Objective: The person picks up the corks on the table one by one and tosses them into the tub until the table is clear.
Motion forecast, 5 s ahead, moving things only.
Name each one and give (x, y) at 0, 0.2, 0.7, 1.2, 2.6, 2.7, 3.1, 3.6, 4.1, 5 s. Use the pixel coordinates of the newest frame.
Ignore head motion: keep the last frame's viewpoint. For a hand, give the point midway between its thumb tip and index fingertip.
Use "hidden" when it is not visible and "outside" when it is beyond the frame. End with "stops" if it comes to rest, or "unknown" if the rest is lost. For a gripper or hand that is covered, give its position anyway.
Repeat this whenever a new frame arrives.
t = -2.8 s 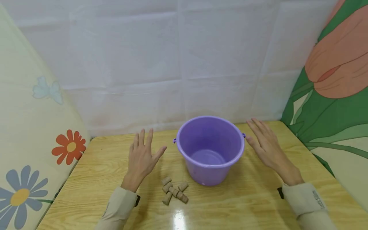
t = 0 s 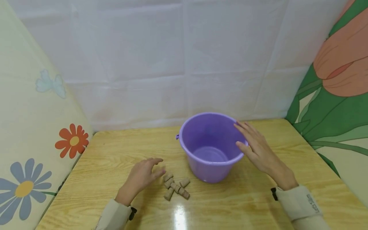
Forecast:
tan cork: (168, 177) (168, 177) (168, 177) (168, 177) (166, 164) (166, 160) (166, 149) (166, 138) (174, 131) (192, 131)
left hand: (165, 168) (165, 172) (165, 177) (166, 179) (163, 168) (162, 165) (163, 153) (162, 141) (170, 135) (188, 134)

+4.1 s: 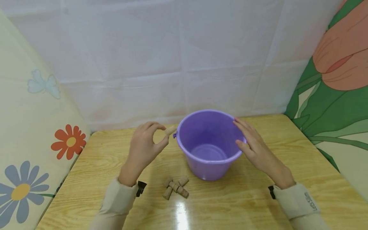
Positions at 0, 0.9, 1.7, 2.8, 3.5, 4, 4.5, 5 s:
tan cork: (170, 130) (189, 130) hidden hidden hidden hidden hidden hidden
left hand: (167, 134) (185, 132) (185, 133) (166, 143) (164, 156) (163, 169) (164, 177) (164, 185)

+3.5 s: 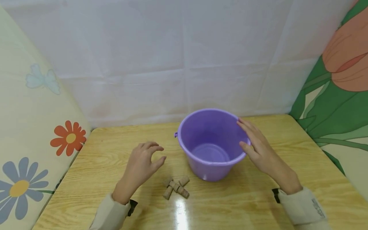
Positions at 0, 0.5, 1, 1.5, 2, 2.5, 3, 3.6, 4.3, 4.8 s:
tan cork: (168, 181) (168, 181) (168, 181) (168, 181) (168, 181) (168, 178) (165, 168) (164, 159) (162, 145) (164, 136)
left hand: (164, 156) (164, 169) (165, 177) (165, 185) (165, 187) (164, 182) (163, 172) (161, 164) (159, 149) (161, 140)

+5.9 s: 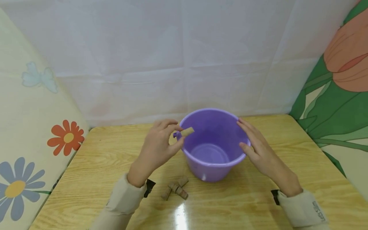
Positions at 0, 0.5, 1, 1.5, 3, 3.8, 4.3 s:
tan cork: (187, 132) (195, 133) (203, 139) (204, 143) stops
left hand: (183, 135) (191, 136) (194, 135) (186, 135) (168, 161) (171, 174) (171, 181)

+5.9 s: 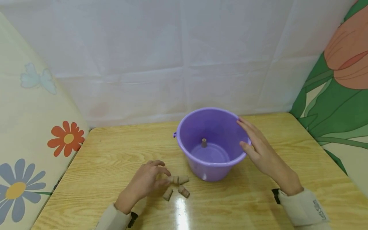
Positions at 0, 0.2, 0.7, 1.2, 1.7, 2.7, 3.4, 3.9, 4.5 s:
tan cork with a wide head: (173, 180) (173, 177) (170, 164) (167, 153) (163, 141) (179, 129) (196, 129) (202, 131) (199, 138)
left hand: (170, 181) (169, 179) (166, 168) (163, 157) (160, 146) (175, 133) (191, 133) (198, 135) (201, 136)

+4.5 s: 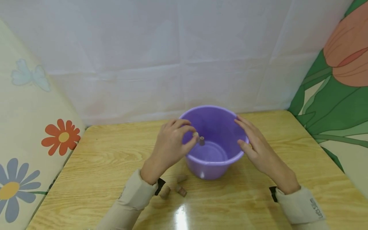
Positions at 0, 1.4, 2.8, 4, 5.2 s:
tan cork with a wide head: (197, 137) (213, 160) stops
tan cork: (182, 178) (182, 178) (182, 178) (181, 178) (166, 158)
left hand: (198, 135) (169, 140) (176, 168) (177, 181) (162, 162)

